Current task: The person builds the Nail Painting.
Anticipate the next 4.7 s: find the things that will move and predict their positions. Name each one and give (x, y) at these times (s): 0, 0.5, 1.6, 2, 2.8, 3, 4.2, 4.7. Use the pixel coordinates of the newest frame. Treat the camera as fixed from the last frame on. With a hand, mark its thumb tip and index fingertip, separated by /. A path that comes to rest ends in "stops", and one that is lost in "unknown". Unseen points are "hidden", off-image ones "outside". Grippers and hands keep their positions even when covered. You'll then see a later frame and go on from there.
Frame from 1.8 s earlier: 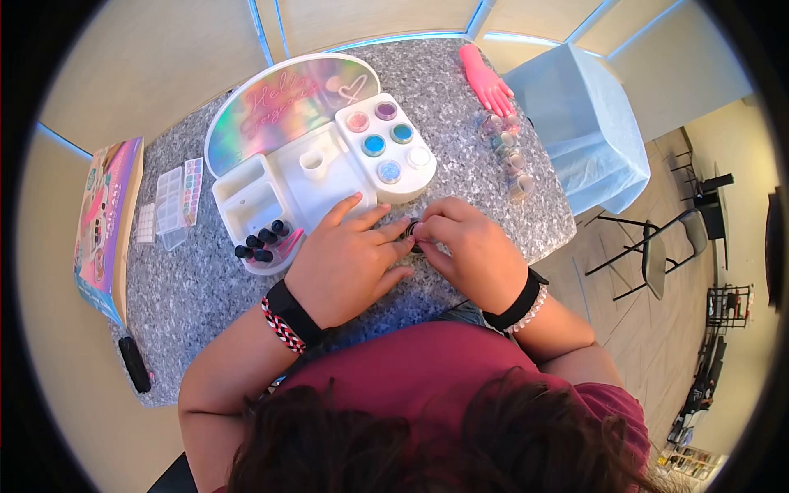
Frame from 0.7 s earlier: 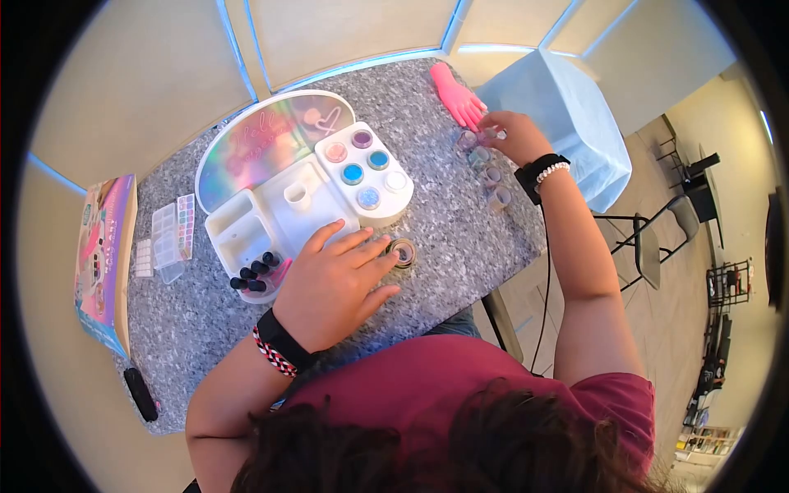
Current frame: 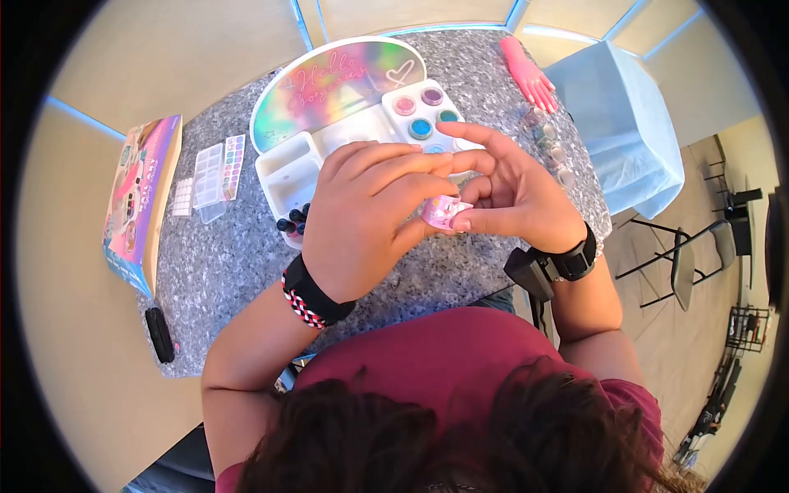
green nail foil roll: (461, 218) (461, 218) (461, 218) (461, 218) (457, 219) (456, 218) (461, 213) (293, 157)
pink patterned nail foil roll: (444, 213) (466, 233) (474, 199) (496, 229) (467, 215) (468, 216) hidden hidden
left hand: (434, 221)/(442, 186) (460, 261)/(468, 212) (441, 191)/(452, 174) (490, 247)/(494, 194) (443, 247)/(452, 228) (443, 247)/(454, 227) (453, 227)/(458, 221) (275, 180)/(270, 165)
right hand: (456, 220)/(439, 128) (455, 225)/(444, 131) (463, 211)/(475, 195) (496, 230)/(487, 198) (470, 221)/(466, 205) (473, 222)/(468, 205) (483, 219)/(478, 211) (519, 195)/(514, 187)

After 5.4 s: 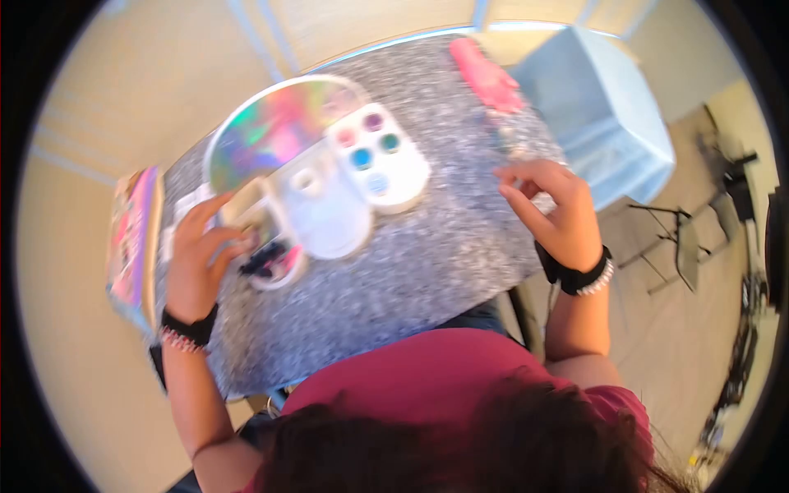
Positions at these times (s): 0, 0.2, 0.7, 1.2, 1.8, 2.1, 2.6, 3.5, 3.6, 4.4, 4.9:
purple dotted nail foil roll: hidden (529, 189) (480, 211) (404, 228) (385, 223) (391, 212) (403, 223) (413, 255) stops
pale lilac nail foil roll: (518, 179) (518, 179) (518, 179) (518, 179) (518, 179) (518, 179) (518, 179) (426, 231) (426, 227) (411, 238) (428, 215)
left hand: (232, 248)/(235, 233) (213, 245)/(221, 242) (414, 246)/(420, 211) (400, 249)/(378, 181) (386, 242)/(360, 175) (389, 239)/(362, 177) (401, 243)/(379, 188) (411, 261)/(399, 230) (409, 253)/(394, 226) (404, 254)/(393, 194) (395, 240)/(389, 199)
right hand: (505, 190)/(502, 173) (524, 194)/(532, 168) (480, 222)/(500, 194) (418, 243)/(440, 192) (405, 244)/(429, 197) (418, 237)/(442, 188) (489, 175)/(509, 141) (434, 246)/(418, 218) (430, 244)/(415, 214) (423, 238)/(429, 185) (438, 221)/(436, 189)

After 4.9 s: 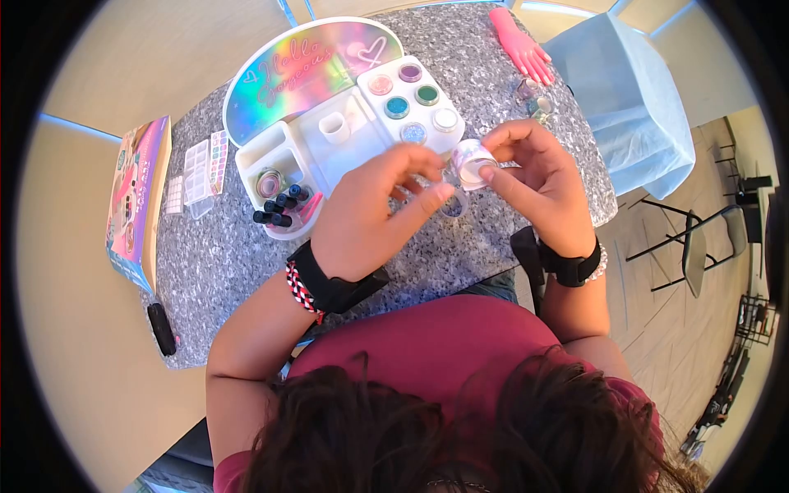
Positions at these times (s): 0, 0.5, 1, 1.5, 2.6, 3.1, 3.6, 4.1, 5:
purple dotted nail foil roll: (454, 205) (443, 205) (435, 211) (432, 218) (424, 217) (432, 216) (429, 216) (436, 212) (432, 219)
pale lilac nail foil roll: (475, 164) (462, 215) (455, 216) (443, 204) (418, 214) (424, 216) hidden hidden hidden
blue patterned nail foil roll: (539, 107) (539, 107) (539, 107) (539, 107) (539, 107) (539, 107) (539, 107) (539, 107) (436, 195)
left hand: (436, 187)/(432, 144) (431, 231)/(433, 211) (424, 216)/(416, 207) (422, 227)/(422, 200) (435, 239)/(422, 199) (433, 235)/(421, 199) (432, 232)/(423, 206) (431, 235)/(423, 198) (420, 214)/(428, 173)
right hand: (485, 171)/(485, 138) (470, 223)/(463, 197) (455, 223)/(462, 199) (445, 207)/(451, 184) (434, 217)/(440, 219) (440, 209)/(436, 199) (456, 216)/(455, 187) (492, 178)/(494, 164) (448, 208)/(446, 186)

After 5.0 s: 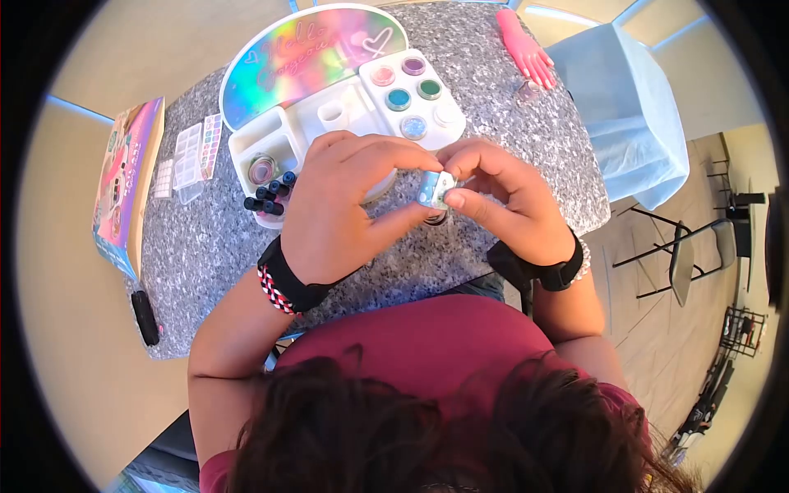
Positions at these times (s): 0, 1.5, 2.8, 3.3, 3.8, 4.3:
blue patterned nail foil roll: (435, 190) (423, 167) (454, 197) (430, 206) hidden hidden
left hand: (418, 208)/(430, 166) (424, 194)/(414, 141) (405, 185)/(410, 148) (398, 230)/(409, 210) (405, 222)/(413, 203) (399, 198)/(410, 147)
right hand: (448, 203)/(447, 181) (444, 180)/(436, 132) (462, 203)/(452, 185) (449, 217)/(431, 213) (474, 192)/(474, 168) (512, 95)/(519, 66)

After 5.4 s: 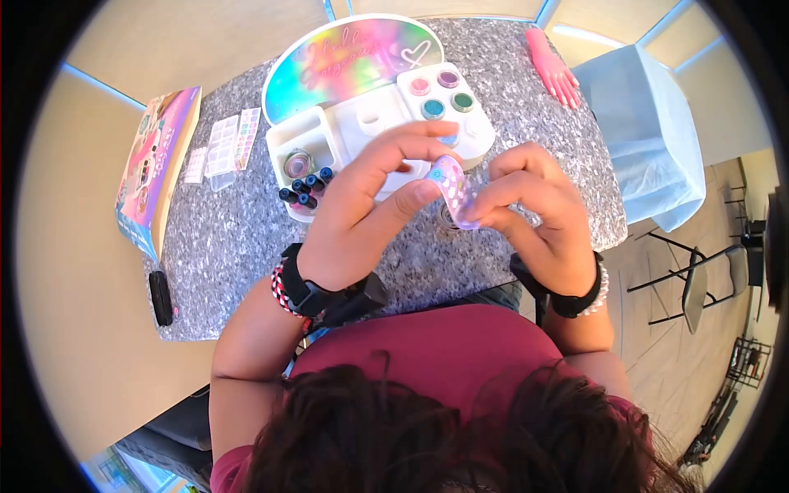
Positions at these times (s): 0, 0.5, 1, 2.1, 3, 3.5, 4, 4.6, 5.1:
purple dotted nail foil roll: (454, 218) hidden hidden (452, 215) (446, 216) (450, 215) (448, 223) (316, 153) (272, 139)
purple floral nail foil roll: (452, 191) (452, 201) (453, 222) (457, 216) (448, 216) hidden hidden hidden hidden
left hand: (440, 190)/(448, 156) (455, 220)/(449, 185) (451, 250)/(440, 220) (444, 221)/(439, 200) (441, 227)/(437, 209) (445, 232)/(444, 202) (430, 234)/(446, 208) (324, 183)/(300, 145) (281, 158)/(268, 135)
right hand: (475, 215)/(472, 205) (492, 218)/(488, 206) (476, 214)/(465, 213) (464, 223)/(458, 209) (460, 225)/(460, 208) (463, 226)/(461, 212) (464, 223)/(462, 208) (340, 168)/(313, 120) (297, 150)/(274, 113)

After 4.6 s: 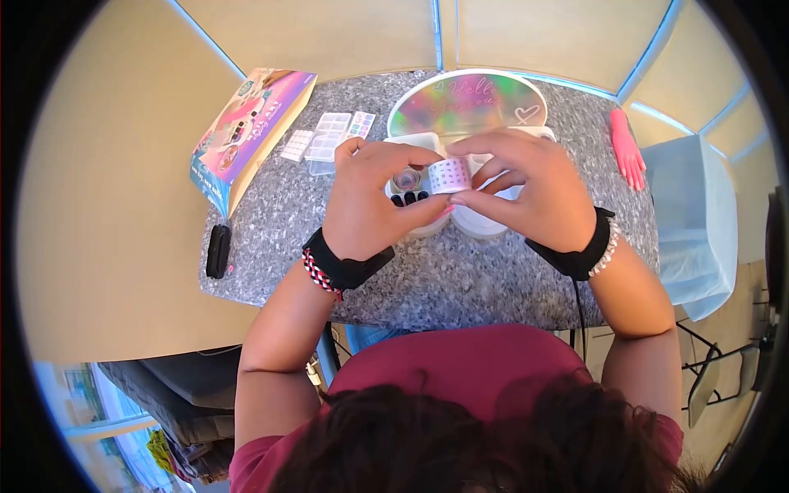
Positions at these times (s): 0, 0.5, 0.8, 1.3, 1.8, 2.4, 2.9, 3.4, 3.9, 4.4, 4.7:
purple dotted nail foil roll: (449, 176) (415, 151) (427, 136) (437, 152) (426, 170) (423, 176) stops
clear tray of false nails: (328, 137) (328, 137) (328, 137) (328, 137) (328, 137) (328, 137) (328, 137) (339, 136) (350, 90) (404, 134) (404, 131)
left hand: (444, 202)/(435, 164) (419, 170)/(408, 146) (380, 157)/(378, 128) (403, 174)/(415, 172) (394, 176)/(399, 170) (382, 175)/(388, 167) (324, 116)/(318, 104) (350, 117)/(341, 104) (326, 80)/(324, 53) (401, 133)/(398, 108) (326, 108)/(314, 89)
right hand: (467, 195)/(458, 150) (438, 168)/(422, 131) (441, 140)/(427, 116) (447, 150)/(440, 138) (438, 174)/(427, 165) (434, 180)/(430, 173) (491, 169)/(485, 147) (565, 194)/(566, 174) (588, 198)/(589, 181) (577, 208)/(578, 192) (577, 207)/(577, 190)

